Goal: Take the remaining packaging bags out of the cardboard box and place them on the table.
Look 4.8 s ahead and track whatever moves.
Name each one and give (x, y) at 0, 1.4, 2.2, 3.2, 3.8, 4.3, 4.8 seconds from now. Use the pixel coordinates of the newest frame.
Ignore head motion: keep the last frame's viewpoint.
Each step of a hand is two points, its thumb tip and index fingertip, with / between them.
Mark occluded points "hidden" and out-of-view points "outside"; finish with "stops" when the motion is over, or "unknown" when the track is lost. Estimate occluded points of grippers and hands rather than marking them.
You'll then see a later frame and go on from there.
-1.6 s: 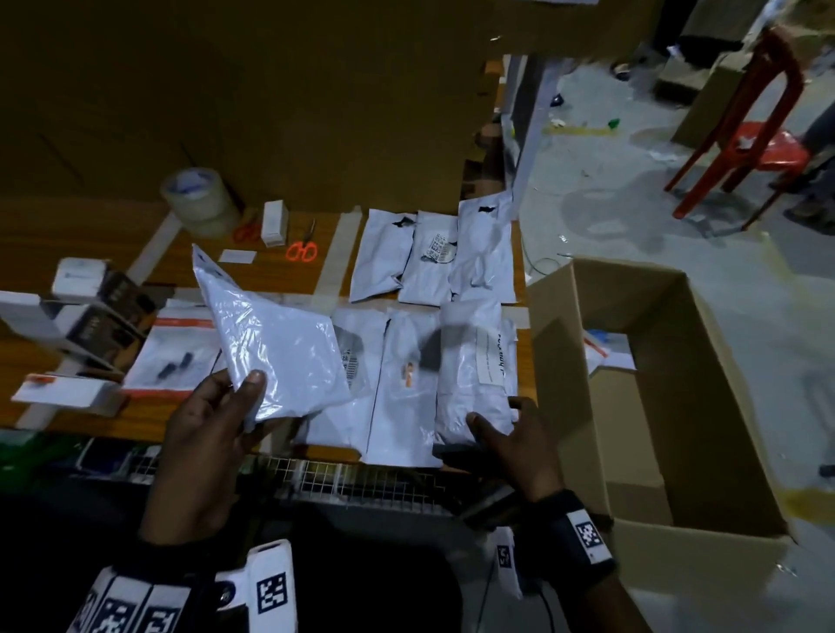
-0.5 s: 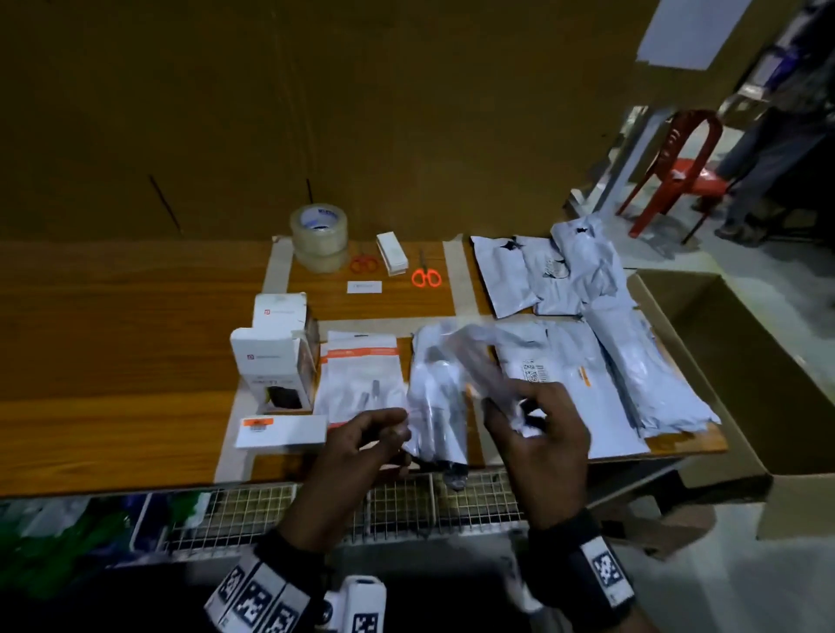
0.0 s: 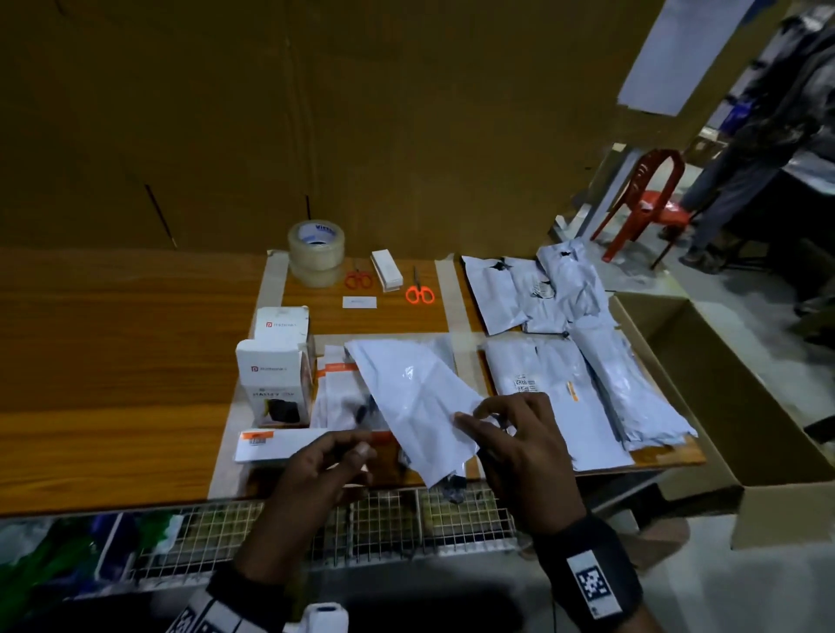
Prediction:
plain glossy white bag: (417, 402) (430, 388) (370, 389) stops
orange-striped pouch: (646, 360) (646, 360) (646, 360) (646, 360) (659, 359) (816, 339) (808, 362)
left hand: (361, 446)/(370, 436) (432, 425)/(439, 415) (550, 387)/(550, 381) (728, 353)/(731, 348) (683, 353)/(681, 350) (638, 363)/(624, 367) (637, 370)/(627, 377)
right hand: (491, 440)/(463, 413) (466, 461)/(457, 416) (573, 408)/(555, 391) (684, 396)/(687, 396) (659, 372)/(666, 374) (822, 358)/outside (823, 379)/outside

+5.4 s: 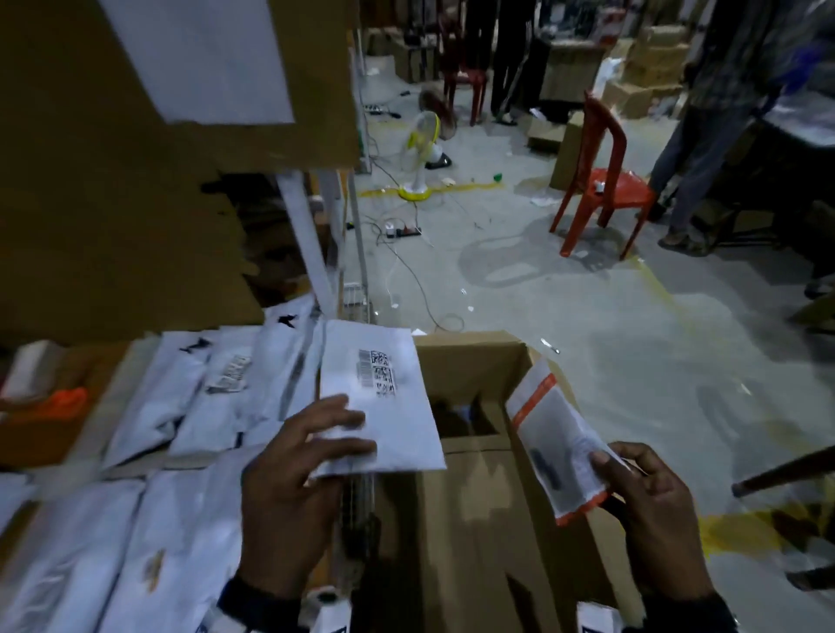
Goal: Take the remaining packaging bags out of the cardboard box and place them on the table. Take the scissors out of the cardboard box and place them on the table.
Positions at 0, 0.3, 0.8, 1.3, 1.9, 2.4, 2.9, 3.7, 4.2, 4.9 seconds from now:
orange-striped pouch: (558, 441) (373, 551) outside outside outside outside outside outside outside hidden
white mailer with barcode: (378, 397) (145, 484) outside (54, 521) (102, 598) (136, 572) stops
large open cardboard box: (483, 489) (483, 489) (483, 489) (483, 489) (483, 489) (483, 489) (483, 489) (483, 489) (483, 489) (483, 517)
left hand: (353, 452)/(374, 451) (61, 618)/(55, 632) outside outside outside outside outside outside outside (449, 522)/(399, 512)
right hand: (594, 456)/(594, 461) (464, 540)/(466, 547) outside outside outside outside outside outside outside outside

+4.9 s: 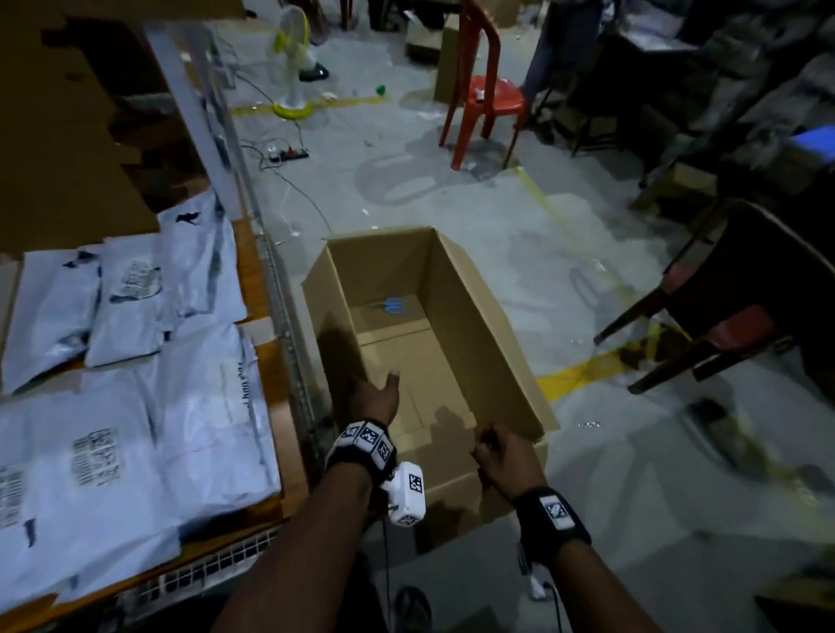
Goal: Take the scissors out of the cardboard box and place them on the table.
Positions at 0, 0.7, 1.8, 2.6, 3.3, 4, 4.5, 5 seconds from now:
blue-handled scissors: (389, 305) (389, 305) (389, 305) (389, 305) (436, 326) (463, 348) (455, 356) (407, 327)
large open cardboard box: (420, 372) (442, 373) (469, 358) (474, 333) (476, 326) (443, 357) (440, 366) (428, 358)
left hand: (394, 368)/(349, 378) (383, 392)/(373, 397) (419, 408)/(423, 401) (415, 411)/(420, 395) (415, 362)/(418, 352) (374, 377)/(370, 382) (371, 378)/(357, 385) (374, 345)/(369, 348)
right hand: (474, 448)/(479, 443) (477, 451)/(474, 442) (425, 369)/(430, 342) (443, 329)/(450, 312) (439, 348)/(443, 337) (492, 337)/(489, 337) (499, 348)/(494, 343) (457, 343)/(449, 343)

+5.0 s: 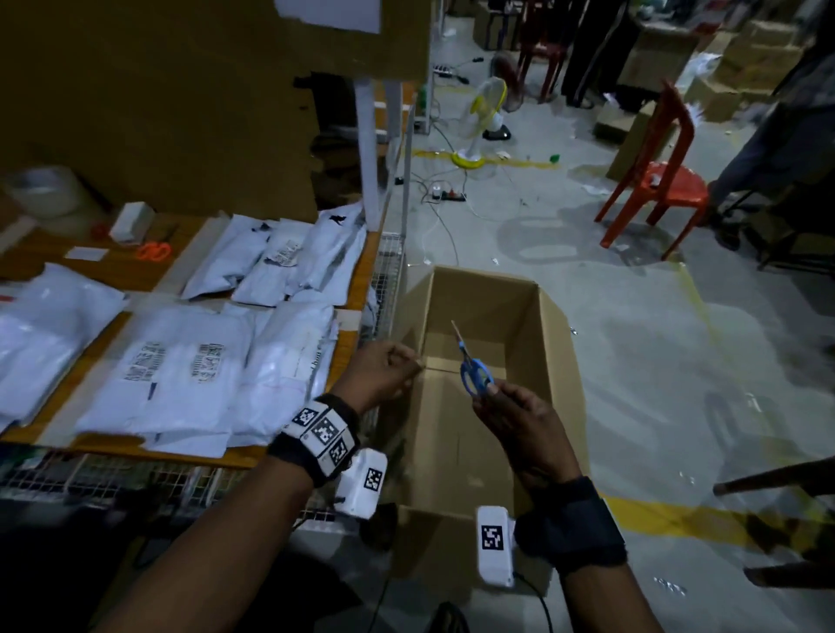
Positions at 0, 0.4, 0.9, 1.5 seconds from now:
blue-handled scissors: (471, 365) (144, 259) (102, 219) (132, 237)
left hand: (422, 361)/(416, 361) (13, 264)/(24, 265) outside outside
right hand: (491, 386)/(487, 385) (159, 272)/(154, 266) (98, 219)/(118, 224) (136, 239)/(148, 255)

